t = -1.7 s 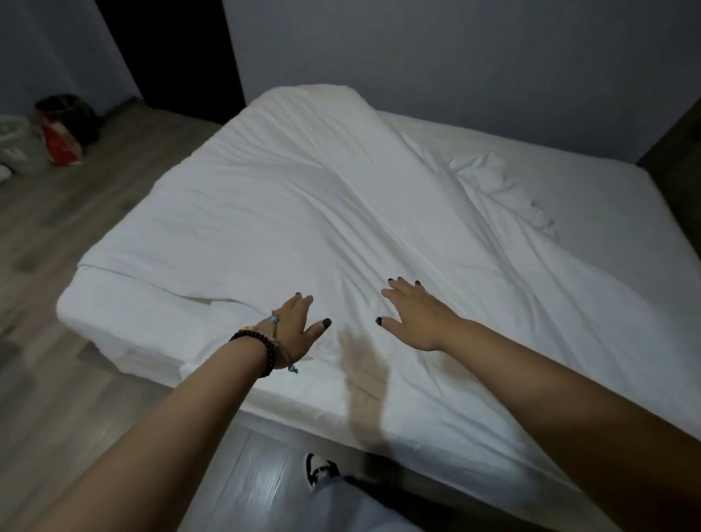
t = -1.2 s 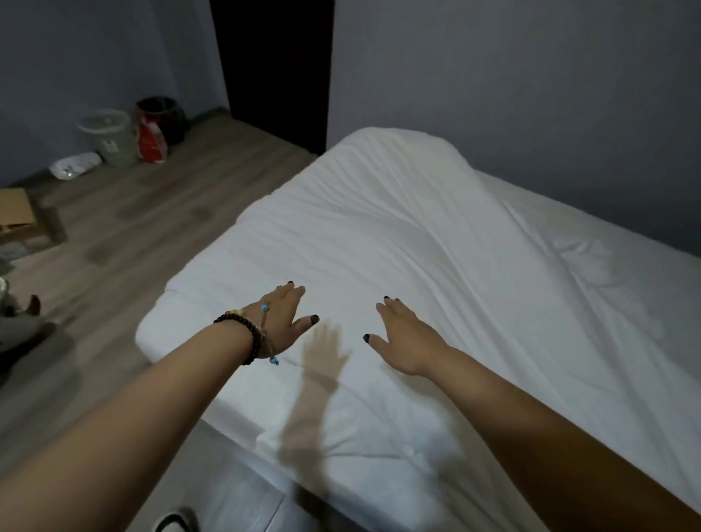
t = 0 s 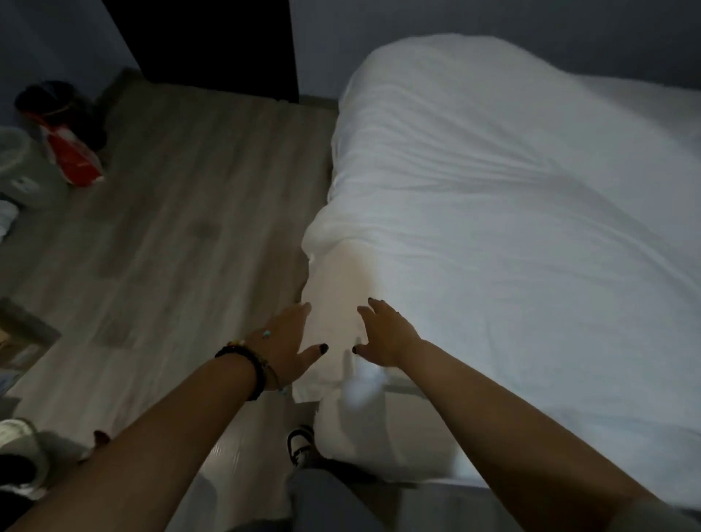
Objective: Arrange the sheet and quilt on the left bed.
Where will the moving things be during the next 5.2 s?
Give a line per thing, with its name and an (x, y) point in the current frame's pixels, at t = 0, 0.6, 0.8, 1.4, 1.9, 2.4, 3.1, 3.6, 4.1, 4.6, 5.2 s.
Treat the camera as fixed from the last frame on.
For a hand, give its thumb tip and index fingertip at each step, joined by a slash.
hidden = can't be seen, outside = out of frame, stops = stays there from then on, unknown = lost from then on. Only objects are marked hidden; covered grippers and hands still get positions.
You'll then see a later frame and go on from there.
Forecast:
white quilt: (520, 225) (450, 249) (458, 247) (572, 295) stops
left hand: (324, 339)/(304, 296) (305, 375)/(298, 340) (312, 372)/(303, 331) (242, 347)/(233, 294) (232, 181)/(228, 134) (271, 22)/(266, 2) outside outside outside outside outside
right hand: (354, 346)/(361, 303) (346, 370)/(328, 340) (343, 362)/(335, 346) (266, 381)/(275, 333) (277, 202)/(291, 149) (320, 59)/(322, 29) outside outside outside outside outside

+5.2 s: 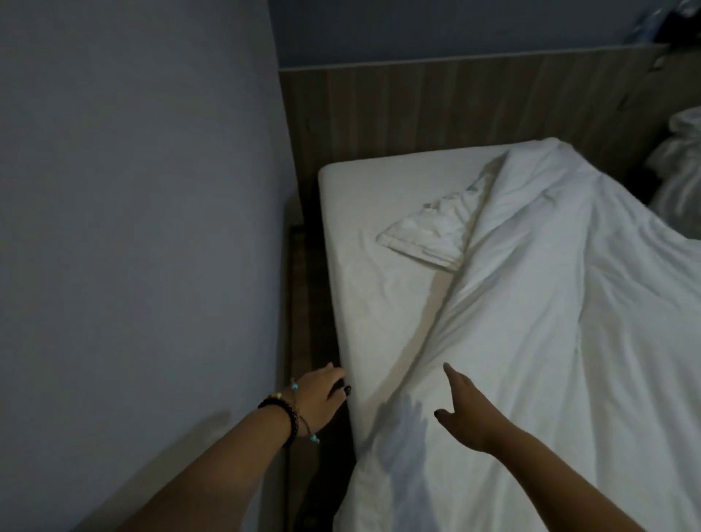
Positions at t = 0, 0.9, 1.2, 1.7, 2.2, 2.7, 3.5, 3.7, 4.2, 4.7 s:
white quilt: (559, 346) (559, 346) (559, 346) (559, 346) (559, 346) (559, 346) (506, 203) (496, 194) (477, 159) (465, 139)
left hand: (345, 385)/(349, 364) (401, 229)/(402, 224) (397, 220)/(398, 212) (396, 204)/(401, 200) (392, 195)/(398, 193) (398, 203)/(403, 199) (407, 221)/(394, 227) (413, 211)/(405, 220) (412, 170)/(413, 175) (401, 142)/(403, 145)
right hand: (434, 407)/(448, 359) (443, 241)/(459, 218) (441, 232)/(457, 210) (423, 221)/(439, 213) (408, 195)/(423, 190) (420, 213)/(433, 210) (413, 219)/(426, 222) (412, 218)/(427, 220) (411, 189)/(432, 188) (408, 174)/(413, 169)

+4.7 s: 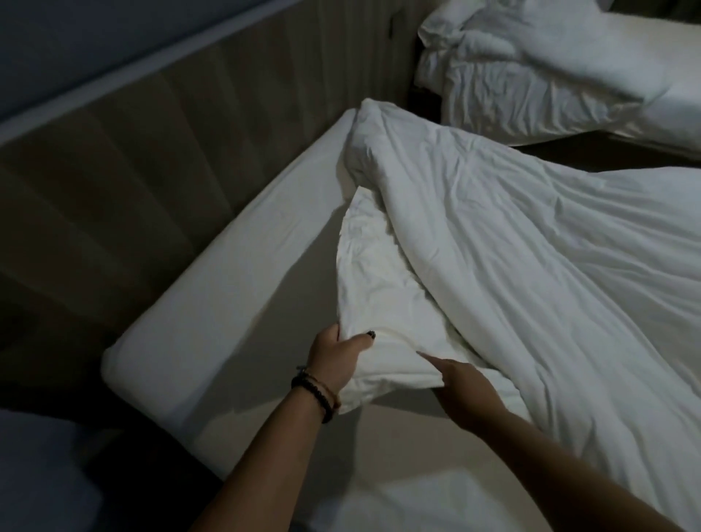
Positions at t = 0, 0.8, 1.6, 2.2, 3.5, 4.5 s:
white quilt: (531, 274) (331, 249) (208, 240) (318, 234) (289, 234) (298, 222)
left hand: (373, 335)/(369, 328) (155, 258)/(156, 250) (44, 283)/(42, 287) (209, 263)/(208, 209) (148, 257)/(154, 261) (151, 258)/(143, 263)
right hand: (430, 379)/(411, 349) (202, 311)/(219, 321) (70, 337)/(97, 352) (212, 290)/(207, 299) (200, 220)/(201, 247) (215, 237)/(222, 259)

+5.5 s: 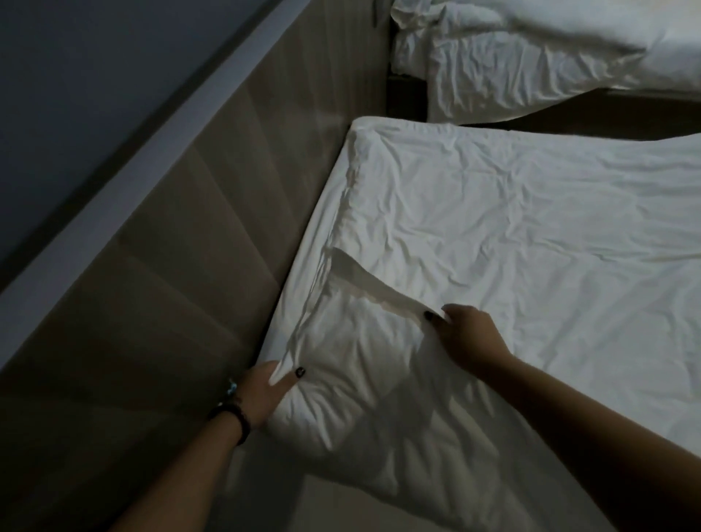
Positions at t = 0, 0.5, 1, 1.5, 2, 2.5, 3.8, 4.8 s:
white quilt: (531, 296) (471, 261) (418, 251) (379, 252) (393, 251) (582, 299) stops
left hand: (301, 370)/(285, 390) (293, 309)/(285, 322) (277, 311)/(276, 327) (298, 333)/(304, 355) (296, 337)/(297, 346) (313, 321)/(298, 304) (500, 406)/(458, 348) outside
right hand: (429, 309)/(446, 335) (424, 215)/(438, 227) (400, 210)/(413, 224) (386, 270)/(394, 278) (387, 269)/(396, 272) (397, 319)/(403, 301) (596, 473)/(607, 400) outside

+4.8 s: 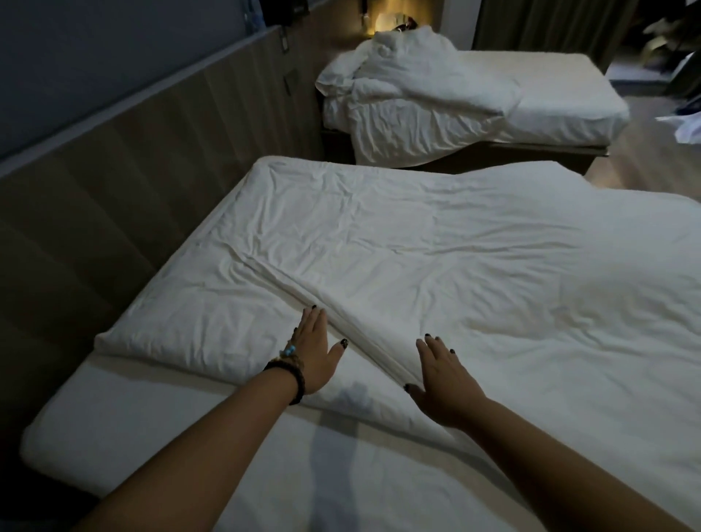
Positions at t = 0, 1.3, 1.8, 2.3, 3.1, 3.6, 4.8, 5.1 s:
white quilt: (455, 296) (455, 296) (455, 296) (590, 357) outside outside outside outside
left hand: (342, 339)/(320, 306) (588, 476)/(549, 424) (578, 499)/(539, 483) (630, 468)/(617, 482) outside outside outside outside
right hand: (403, 377)/(417, 331) (681, 493)/(663, 428) outside/(649, 481) outside/(659, 481) outside outside outside outside

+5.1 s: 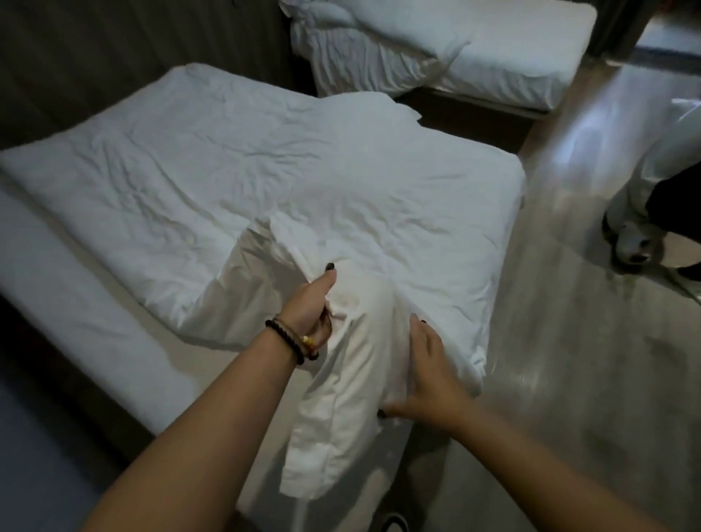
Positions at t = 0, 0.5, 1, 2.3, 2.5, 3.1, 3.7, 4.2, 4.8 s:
white quilt: (301, 208) (267, 226) (253, 214) (534, 146) (517, 134) (694, 100) outside outside outside
left hand: (337, 270)/(355, 275) (312, 278)/(333, 281) (337, 264)/(355, 270) (523, 315)/(469, 338) (500, 343)/(451, 341) (586, 361)/(556, 369) (652, 352)/(620, 358) outside (643, 379)/(662, 381)
right hand: (372, 406)/(416, 311) (273, 461)/(368, 344) (370, 339)/(384, 313) (530, 224)/(515, 222) (518, 202)/(508, 199) (554, 210)/(552, 212) (608, 185)/(581, 184) (697, 18)/(667, 20) (644, 140)/(620, 145)

